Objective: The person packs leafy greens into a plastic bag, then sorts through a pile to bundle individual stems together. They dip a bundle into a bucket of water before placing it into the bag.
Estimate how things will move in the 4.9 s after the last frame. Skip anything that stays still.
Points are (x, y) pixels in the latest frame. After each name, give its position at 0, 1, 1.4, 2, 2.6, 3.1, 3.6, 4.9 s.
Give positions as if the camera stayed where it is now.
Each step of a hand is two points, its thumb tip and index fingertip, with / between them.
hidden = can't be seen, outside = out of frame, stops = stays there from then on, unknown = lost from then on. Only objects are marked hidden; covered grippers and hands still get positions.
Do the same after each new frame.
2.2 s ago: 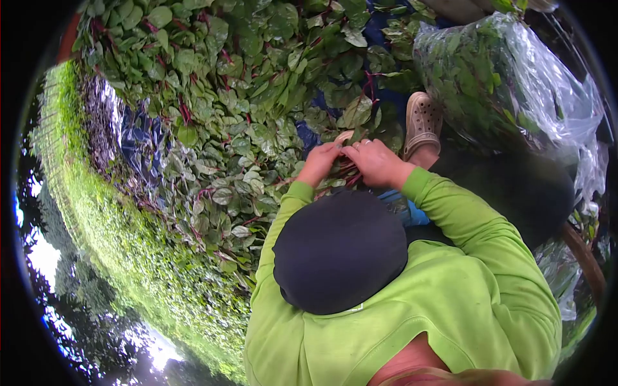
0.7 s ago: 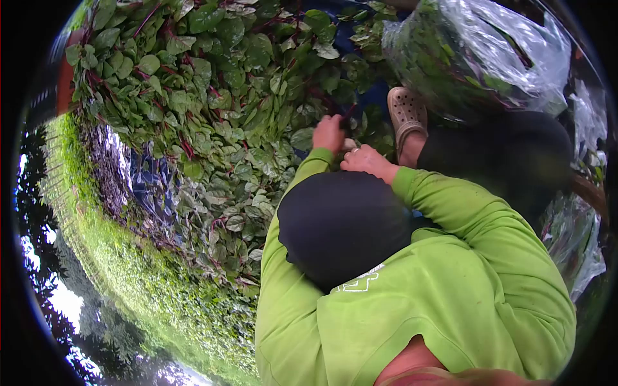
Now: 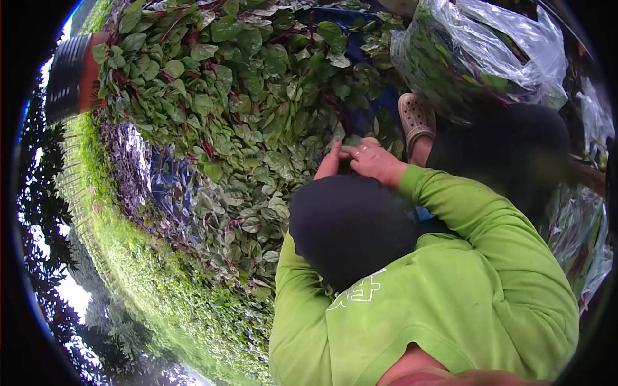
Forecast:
bunch of red-stemmed leafy greens: (343, 164) (329, 173) (341, 169) (343, 173) (332, 178) (336, 177) (336, 176) (326, 29)
left hand: (337, 140)/(350, 158) (312, 126)/(316, 118) (323, 157)/(329, 148) (338, 168)/(346, 161) (300, 165)/(305, 155) (333, 151)/(339, 145) (352, 147)/(358, 145) (348, 180)/(343, 161)
right hand: (358, 167)/(354, 159) (359, 165)/(358, 160) (358, 171)/(355, 165) (351, 173)/(343, 166) (353, 173)/(345, 167) (352, 175)/(347, 171) (346, 178)/(340, 174) (412, 12)/outside

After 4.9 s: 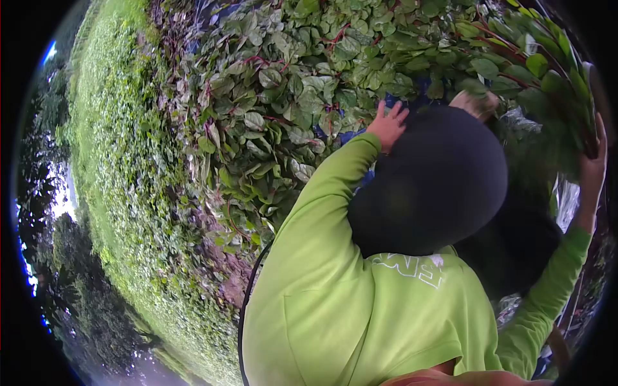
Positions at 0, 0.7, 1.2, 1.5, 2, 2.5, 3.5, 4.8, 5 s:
bunch of red-stemmed leafy greens: (546, 77) (536, 79) (485, 37) (395, 12) (471, 40) (548, 95) (519, 31) (527, 23) (525, 15)
left hand: (391, 135)/(404, 120) (361, 141)/(361, 133) (368, 75)/(366, 71) (431, 40)/(439, 24) (466, 76)/(468, 70) (416, 164)/(426, 155) (317, 72)/(313, 58) (243, 126)/(240, 118) (242, 119)/(239, 119)
right hand: (581, 140)/(595, 112) (575, 141)/(581, 116) (545, 94)/(536, 59) (479, 49)/(468, 25) (529, 93)/(519, 66) (575, 160)/(571, 146) (574, 111)/(570, 100) (577, 72)/(575, 62) (580, 79)/(580, 74)

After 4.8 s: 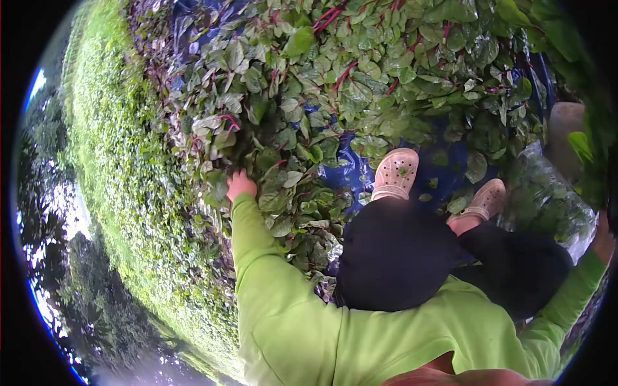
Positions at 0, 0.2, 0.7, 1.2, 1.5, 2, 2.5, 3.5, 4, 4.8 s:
bunch of red-stemmed leafy greens: (575, 87) (575, 77) (585, 100) (556, 137) (504, 194) (495, 159) (440, 196) (449, 175) (450, 182) (441, 178)
left hand: (250, 180)/(245, 169) (247, 177)/(244, 174) (284, 121)/(270, 117) (235, 106)/(252, 97) (310, 108)/(309, 108) (330, 129)/(328, 126) (416, 129)/(415, 120) (511, 86)/(504, 77) (458, 136)/(447, 131) (497, 115)/(496, 104)

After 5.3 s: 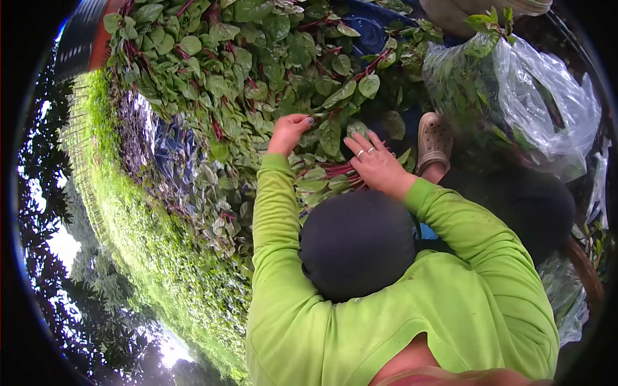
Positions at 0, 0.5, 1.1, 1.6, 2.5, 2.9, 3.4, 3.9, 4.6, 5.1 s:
left hand: (311, 120)/(312, 119) (302, 127)/(304, 127) (317, 146)/(321, 148) (288, 160)/(290, 153) (343, 162)/(339, 162) (341, 164)/(336, 159) (248, 176)/(245, 178) (325, 146)/(328, 138) (339, 162)/(346, 159) (337, 161)/(330, 145)
right hand: (361, 170)/(357, 160) (363, 176)/(357, 168) (361, 175)/(356, 168) (363, 175)/(355, 167) (364, 177)/(356, 167) (364, 178)/(356, 168) (364, 176)/(356, 168) (356, 172)/(354, 164) (352, 175)/(348, 169) (351, 175)/(348, 170)

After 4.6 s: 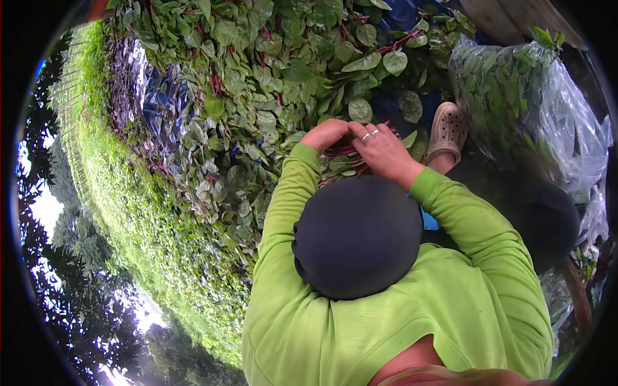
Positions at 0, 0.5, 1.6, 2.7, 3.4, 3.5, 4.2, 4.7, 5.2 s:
bunch of red-stemmed leafy greens: (343, 154) (345, 154) (359, 156) (349, 154) (357, 154) (353, 154) (345, 155) (345, 158) (328, 155)
red stem with green leaves: (386, 52) (386, 52) (397, 66) (393, 81) (388, 64) (387, 63) hidden hidden hidden
left hand: (350, 134)/(356, 133) (348, 133)/(342, 114) (371, 79)/(377, 68) (354, 110)/(362, 125) (377, 78)/(376, 64) (368, 77)/(371, 62) (344, 118)/(356, 130) (363, 117)/(367, 120) (259, 126)/(267, 123)
right hand: (366, 150)/(362, 144) (364, 150)/(360, 144) (362, 157)/(346, 144) (367, 153)/(364, 139) (369, 151)/(371, 146) (367, 152)/(368, 147) (356, 159)/(353, 143) (354, 158)/(352, 151) (355, 159)/(349, 150)

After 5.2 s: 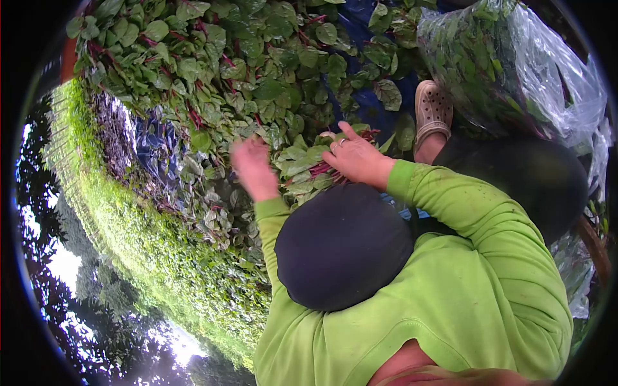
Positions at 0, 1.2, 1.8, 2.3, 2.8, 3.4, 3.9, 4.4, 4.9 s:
bunch of red-stemmed leafy greens: (314, 164) hidden hidden hidden hidden hidden (528, 17) (512, 24) (518, 61)
clear plastic bag of greens: (510, 75) (510, 75) (510, 75) (510, 75) (511, 74) (513, 73) (519, 78) (522, 83) (512, 78)
left hand: (241, 152)/(250, 146) (252, 133)/(246, 121) (291, 43)/(296, 29) unknown

